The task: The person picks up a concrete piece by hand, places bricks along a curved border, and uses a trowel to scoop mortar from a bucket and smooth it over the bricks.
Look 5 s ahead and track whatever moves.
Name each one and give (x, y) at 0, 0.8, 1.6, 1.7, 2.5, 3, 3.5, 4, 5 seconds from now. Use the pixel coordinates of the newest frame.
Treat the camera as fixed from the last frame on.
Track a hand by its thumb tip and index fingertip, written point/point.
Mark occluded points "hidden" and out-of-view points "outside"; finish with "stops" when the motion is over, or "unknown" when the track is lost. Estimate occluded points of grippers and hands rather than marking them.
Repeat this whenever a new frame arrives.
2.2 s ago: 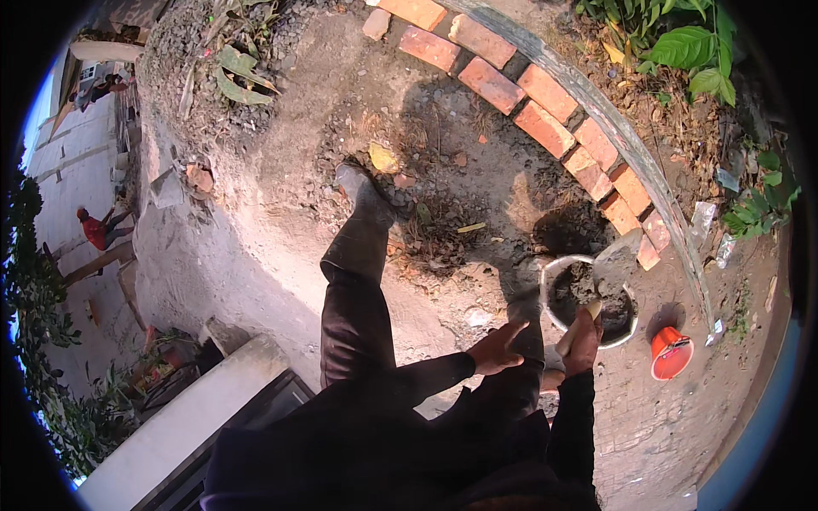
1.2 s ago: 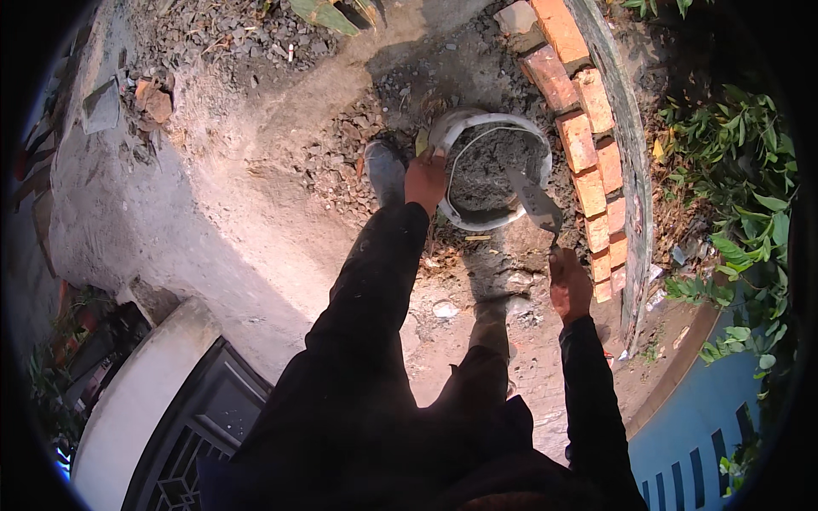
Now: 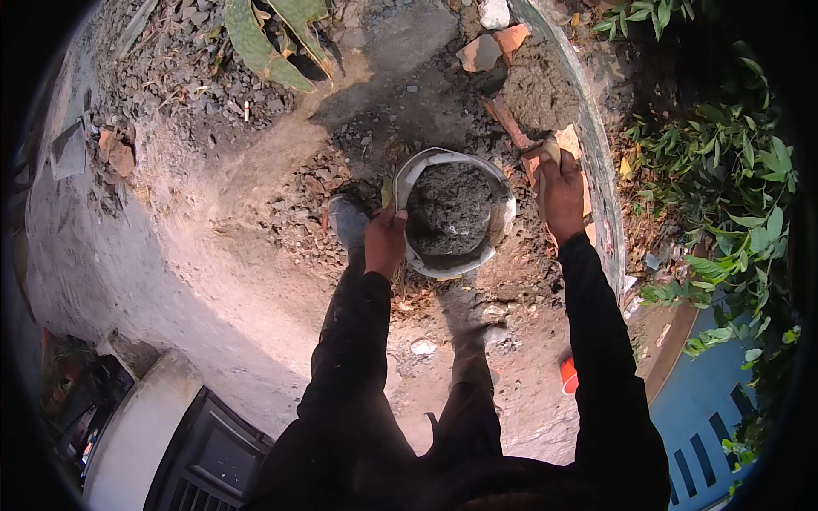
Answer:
wooden-handled trowel: (543, 134) (515, 54) (482, 229) (462, 236) (535, 84) (513, 39) (545, 125) (468, 214) (585, 139)
left hand: (402, 214)/(397, 205) (399, 215)/(392, 198) (405, 211)/(402, 208) (403, 212)/(400, 210) (412, 209)/(406, 195) (416, 210)/(411, 192) (409, 213)/(405, 195) (407, 216)/(403, 208) (404, 212)/(406, 210)
right hand: (543, 156)/(541, 158) (523, 69)/(524, 88) (471, 255)/(481, 254) (464, 258)/(473, 258) (534, 101)/(546, 99) (513, 49)/(523, 54) (552, 140)/(546, 152) (468, 227)/(477, 231) (577, 173)/(583, 173)

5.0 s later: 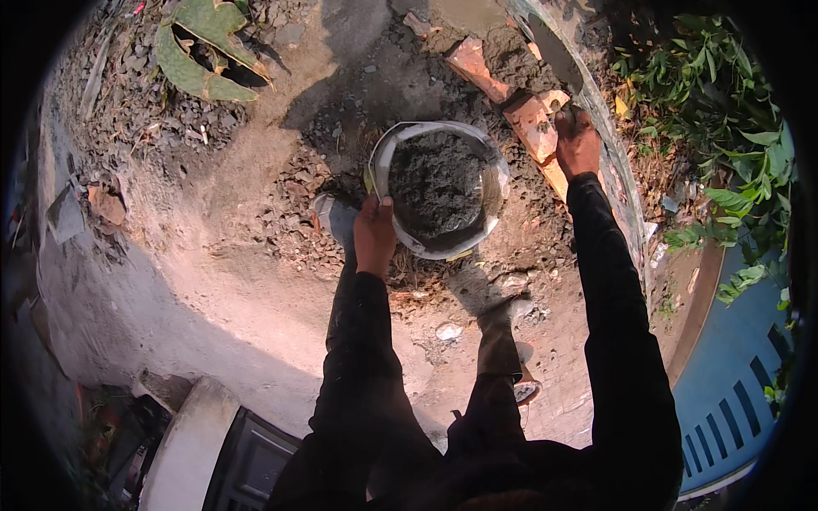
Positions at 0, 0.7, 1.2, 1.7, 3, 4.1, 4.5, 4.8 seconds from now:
wooden-handled trowel: (564, 79) (544, 144) (524, 66) (504, 77) (525, 98) (417, 2) (533, 95) (545, 190)
right hand: (564, 118)/(571, 117) (545, 148)/(530, 155) (524, 89)/(533, 95) (513, 96)/(510, 111) (533, 112)/(540, 115) (427, 8)/(420, 16) (533, 113)/(536, 118) (552, 217)/(557, 213)

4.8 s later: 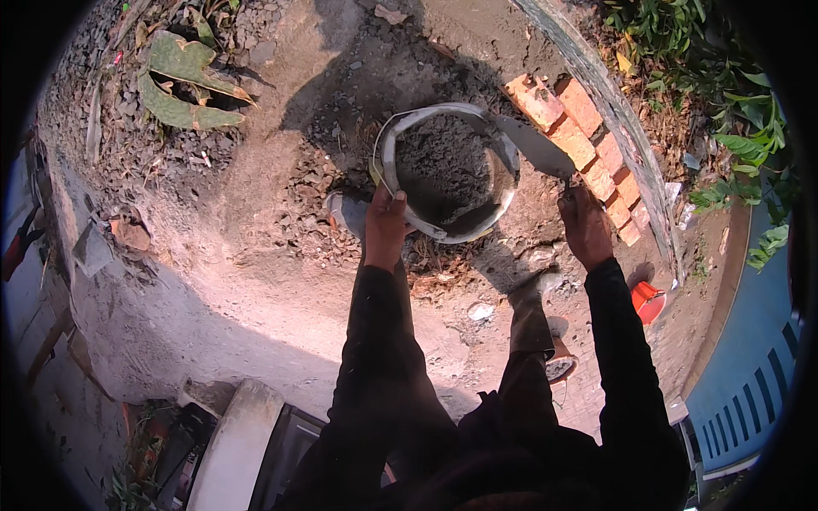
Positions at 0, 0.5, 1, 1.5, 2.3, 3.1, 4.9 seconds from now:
white mortar bucket: (449, 172) (448, 174) (441, 179) (447, 177) (443, 175) (458, 186) (440, 175)
wooden-handled trowel: (550, 160) (449, 188) (521, 184) (576, 145) (556, 102) (499, 187) (523, 103)
left hand: (399, 192)/(400, 181) (409, 209)/(406, 196) (399, 206)/(399, 194) (398, 206)/(400, 194) (387, 207)/(386, 196) (437, 218)/(424, 187) (401, 206)/(394, 190)
right hand: (560, 188)/(566, 182) (460, 200)/(463, 196) (544, 203)/(538, 207) (577, 151)/(568, 150) (546, 124)/(546, 123) (501, 214)/(503, 214) (529, 121)/(535, 122)

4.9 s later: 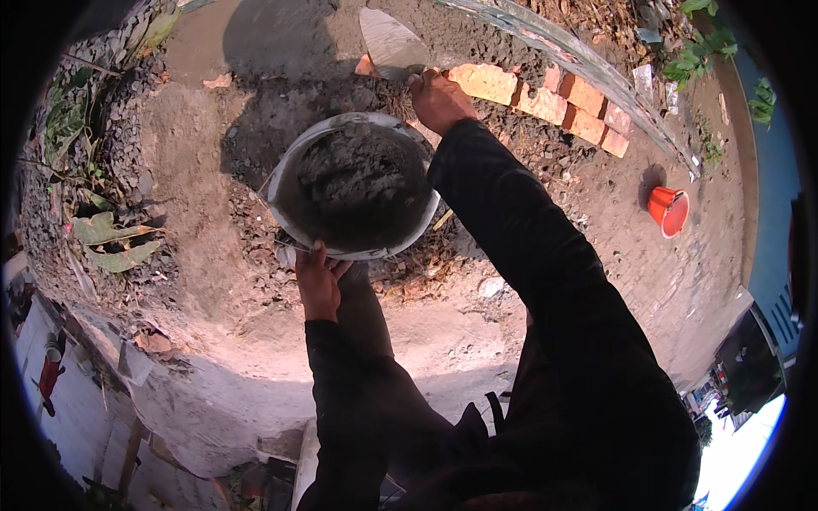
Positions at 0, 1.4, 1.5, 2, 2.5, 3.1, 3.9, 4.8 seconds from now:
white mortar bucket: (354, 185) (358, 192) (359, 190) (362, 188) (364, 188) (361, 182) (373, 177) (369, 197)
wooden-handled trowel: (405, 64) (401, 214) (423, 186) (514, 105) (523, 105) (449, 150) (399, 193) (368, 69)
left hand: (325, 237)/(317, 222) (340, 250)/(328, 234) (343, 249)/(330, 235) (344, 247)/(331, 233) (345, 246)/(332, 231) (354, 244)/(336, 228) (370, 242)/(344, 224) (362, 251)/(328, 238)
right hand: (420, 80)/(433, 75) (439, 217)/(444, 205) (468, 185)/(473, 186) (526, 135)/(526, 138) (522, 111)/(512, 125) (477, 176)/(486, 167) (421, 200)/(433, 192) (371, 75)/(353, 86)

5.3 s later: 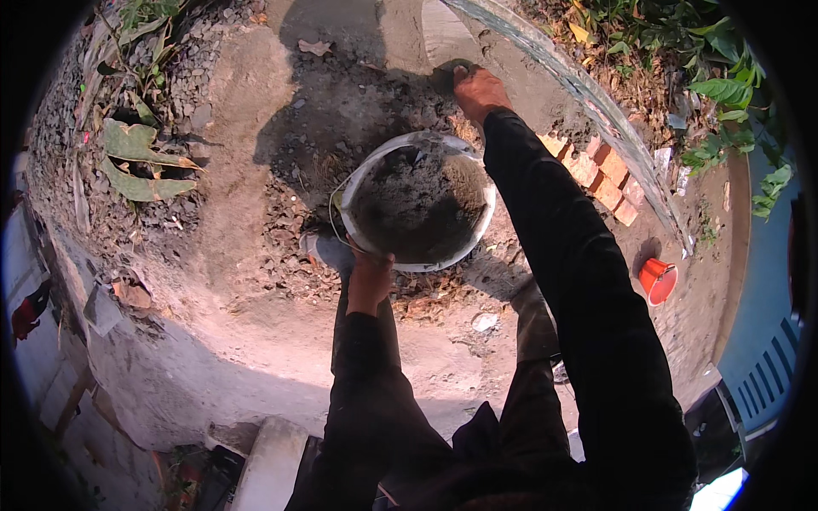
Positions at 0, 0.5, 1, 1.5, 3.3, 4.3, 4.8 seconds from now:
white mortar bucket: (417, 202) (426, 200) (406, 214) (439, 193) (433, 188) (416, 204) (430, 199)
wooden-handled trowel: (452, 49) (532, 127) (335, 33) (545, 176) (554, 174) (422, 241) (618, 185)
left hand: (395, 255)/(358, 236) (399, 253)/(363, 232) (402, 252)/(361, 225) (421, 253)/(394, 223) (441, 244)/(432, 225) (394, 272)/(390, 251) (411, 257)/(405, 241)
right hand: (456, 73)/(467, 79) (532, 129)/(520, 142) (348, 34)/(355, 45) (561, 202)/(568, 203) (577, 208)/(575, 210) (441, 260)/(438, 259) (609, 214)/(614, 211)

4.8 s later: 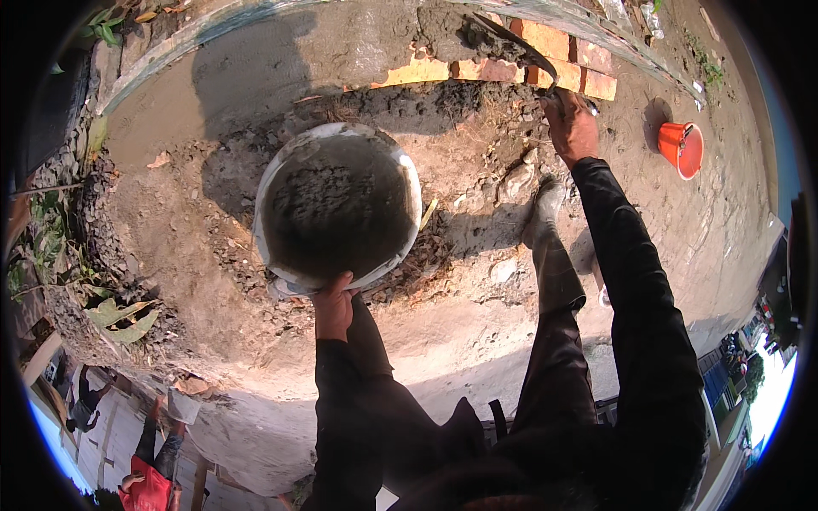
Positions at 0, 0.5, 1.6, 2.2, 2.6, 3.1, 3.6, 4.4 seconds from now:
white mortar bucket: (337, 208) (341, 206) (516, 305) outside hidden (590, 329) (536, 365) hidden
wooden-handled trowel: (537, 61) (443, 57) hidden outside (736, 336) (634, 357) (656, 72) (751, 231)
left hand: (347, 273)/(336, 260) (352, 271)/(341, 258) (521, 336)/(433, 322) outside unknown
right hand: (545, 104)/(554, 96) (448, 66)/(434, 79) (567, 171)/(575, 160) outside (719, 367)/(712, 330) (666, 352)/(662, 353) (664, 117)/(660, 121) (745, 258)/(739, 236)

